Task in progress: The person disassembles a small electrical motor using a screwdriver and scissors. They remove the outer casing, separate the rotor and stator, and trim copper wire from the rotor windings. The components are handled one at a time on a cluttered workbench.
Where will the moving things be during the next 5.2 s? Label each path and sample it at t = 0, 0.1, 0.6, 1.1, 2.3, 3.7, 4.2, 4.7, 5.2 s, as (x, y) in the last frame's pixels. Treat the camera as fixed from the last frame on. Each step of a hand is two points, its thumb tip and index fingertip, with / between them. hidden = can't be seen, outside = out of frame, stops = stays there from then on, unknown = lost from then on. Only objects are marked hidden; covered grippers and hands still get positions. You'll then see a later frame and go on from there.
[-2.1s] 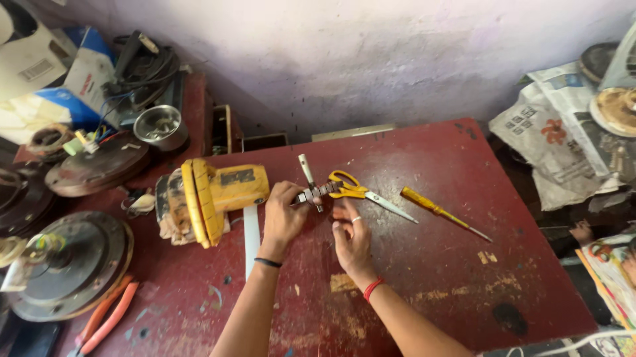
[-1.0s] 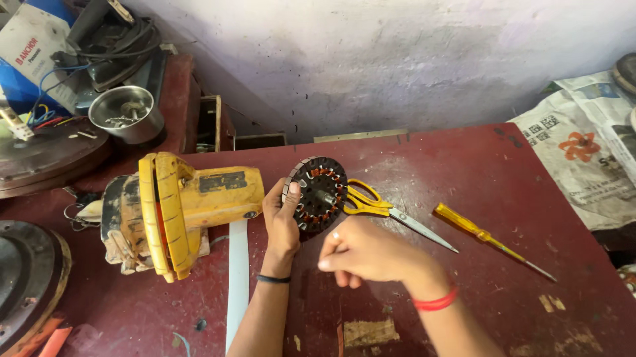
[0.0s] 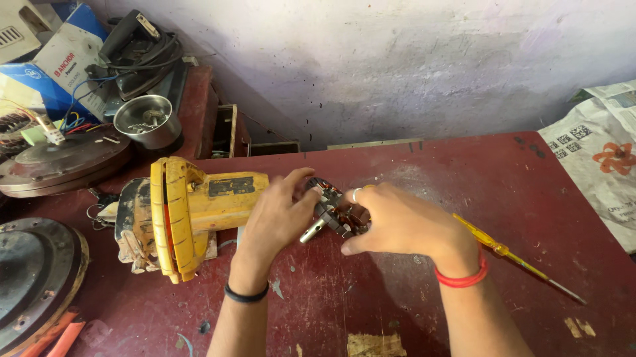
round motor stator with shaft: (334, 210) (337, 210) (344, 196) stops
left hand: (313, 194)/(307, 173) (325, 201)/(330, 177) (348, 203)/(338, 182) (355, 206)/(340, 192) (349, 209)/(340, 191) (342, 212)/(341, 191) (347, 211)/(343, 190) stops
right hand: (352, 249)/(349, 219) (349, 246)/(355, 215) (364, 193)/(354, 180) (370, 188)/(371, 184) (349, 222)/(364, 228) (375, 269)/(372, 228) (383, 268)/(351, 207) (384, 220)/(372, 199) (420, 236)/(421, 219)

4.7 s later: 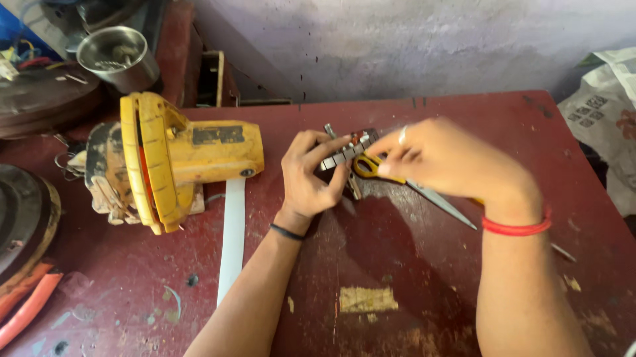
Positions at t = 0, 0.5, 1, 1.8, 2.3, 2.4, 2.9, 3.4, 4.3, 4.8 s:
yellow-handled scissors: (408, 182) (410, 180) (487, 143) (435, 175) (441, 191) (439, 195) (473, 191) (448, 51) (344, 48) (450, 23)
left hand: (343, 163)/(345, 138) (341, 163)/(344, 138) (341, 165)/(344, 139) (349, 164)/(346, 139) (343, 168)/(344, 141) (342, 168)/(343, 141) (344, 163)/(341, 142) (340, 166)/(338, 148) (343, 167)/(339, 148) (351, 164)/(348, 142)
right hand: (386, 173)/(373, 152) (419, 195)/(420, 179) (449, 152)/(459, 145) (397, 163)/(399, 157) (383, 166)/(392, 171) (382, 169)/(390, 173) (422, 164)/(427, 160) (390, 78)/(376, 87) (340, 97)/(340, 106) (412, 56)/(412, 60)

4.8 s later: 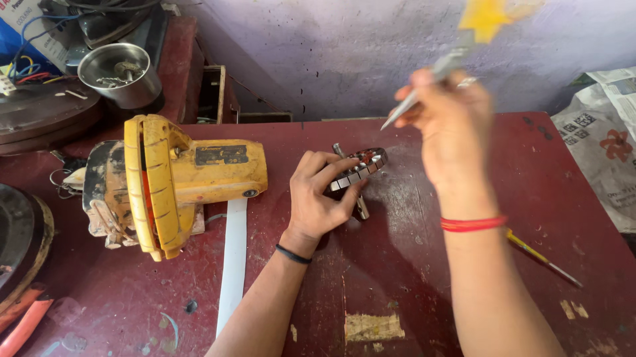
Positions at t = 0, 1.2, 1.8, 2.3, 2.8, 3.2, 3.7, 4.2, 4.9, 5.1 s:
yellow-handled scissors: (463, 48) (468, 190) (408, 180) (400, 185) stops
thin copper wire strand: hidden hidden hidden hidden hidden (414, 304) (406, 296) (399, 288) (386, 276) (380, 278)
left hand: (359, 182)/(356, 161) (357, 178)/(359, 154) (357, 186)/(355, 163) (355, 194)/(357, 164) (350, 185)/(348, 171) (360, 183)/(348, 172) (368, 190)/(354, 170) (364, 183)/(351, 170) (372, 181)/(357, 159) (368, 178)/(359, 157)
right hand: (423, 78)/(422, 81) (407, 178)/(400, 175) (392, 192)/(408, 193) (349, 217)/(336, 216) (409, 200)/(402, 206) (399, 150)/(394, 152) (393, 158)/(392, 153) (374, 152)/(375, 152) (361, 150)/(361, 150) (367, 149)/(360, 147)

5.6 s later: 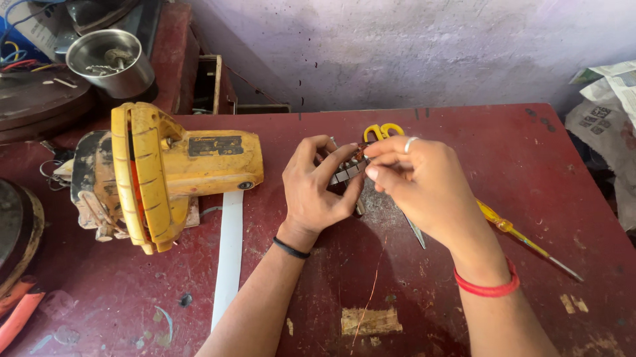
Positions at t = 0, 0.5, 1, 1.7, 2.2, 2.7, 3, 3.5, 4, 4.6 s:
round motor stator with shaft: (348, 168) (351, 163) (352, 162) (351, 163) (351, 162) (354, 162) (332, 149) (328, 147) (332, 148) (332, 150)
thin copper wire strand: (375, 280) (375, 286) (377, 274) (373, 279) (370, 286) (373, 278) (353, 273) (350, 258) (351, 264) hidden
left hand: (358, 177)/(353, 147) (354, 173)/(342, 151) (350, 175)/(343, 153) (349, 180)/(345, 155) (348, 180)/(347, 148) (354, 175)/(348, 155) (337, 153)/(327, 141) (296, 127)/(313, 129) (334, 146)/(328, 129) (333, 146)/(329, 132)
right hand: (372, 171)/(367, 153) (363, 183)/(358, 180) (363, 185)/(358, 179) (366, 192)/(364, 190) (364, 200)/(367, 199) (360, 200)/(368, 199) (345, 199)/(344, 192) (342, 188)/(340, 184) (341, 199)/(341, 198) (308, 305)/(315, 308)

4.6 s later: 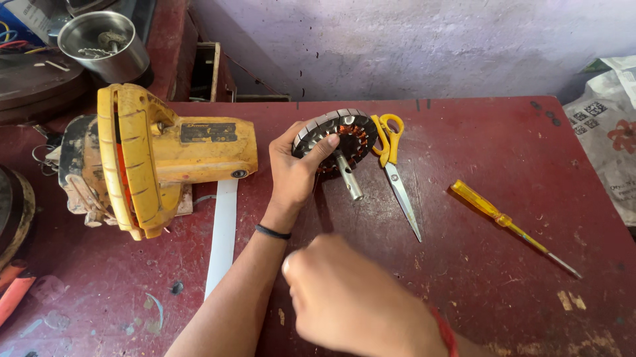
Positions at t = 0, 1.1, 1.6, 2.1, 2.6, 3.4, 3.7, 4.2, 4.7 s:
round motor stator with shaft: (335, 142) (342, 156) (357, 152) (354, 160) (354, 158) (359, 161) (361, 163) (369, 167) (373, 167)
thin copper wire strand: hidden (318, 227) (309, 241) (319, 213) (314, 268) (390, 255) (416, 246) (404, 245) (392, 235)
left hand: (336, 137)/(332, 123) (336, 134)/(343, 152) (349, 143)/(352, 123) (342, 140)/(348, 123) (346, 141)/(353, 133) (365, 149)/(356, 138) (369, 159)/(363, 140) (382, 172)/(379, 149) (388, 176)/(385, 131)
right hand: (307, 297)/(314, 299) (346, 173)/(337, 164) (334, 189)/(332, 191) outside (355, 183)/(345, 174) (377, 226)/(379, 223) (421, 149)/(406, 137) (405, 130)/(399, 121) (405, 149)/(379, 135)

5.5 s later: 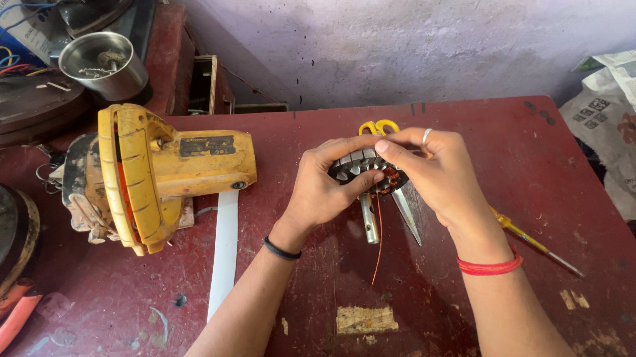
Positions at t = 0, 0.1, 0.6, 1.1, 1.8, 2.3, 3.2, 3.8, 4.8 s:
round motor stator with shaft: (366, 171) (364, 170) (361, 165) (361, 167) (355, 169) (354, 169) (356, 167) (359, 168) (351, 169)
thin copper wire strand: (381, 236) (379, 236) (365, 251) (367, 259) (343, 247) (330, 241) (331, 225) (331, 227) (327, 232)
left hand: (382, 179)/(379, 139) (382, 178)/(379, 139) (372, 171)/(367, 144) (370, 175)/(369, 140) (346, 160)/(352, 146) (346, 155)/(350, 141) (363, 163)/(357, 142) (364, 165)/(358, 148) (354, 155)/(351, 149)
right hand: (383, 148)/(377, 142) (382, 148)/(376, 143) (366, 195)/(379, 197) (356, 221)/(363, 218) (335, 267)/(346, 269) outside (376, 159)/(377, 143) (375, 165)/(373, 145) (351, 181)/(346, 178)

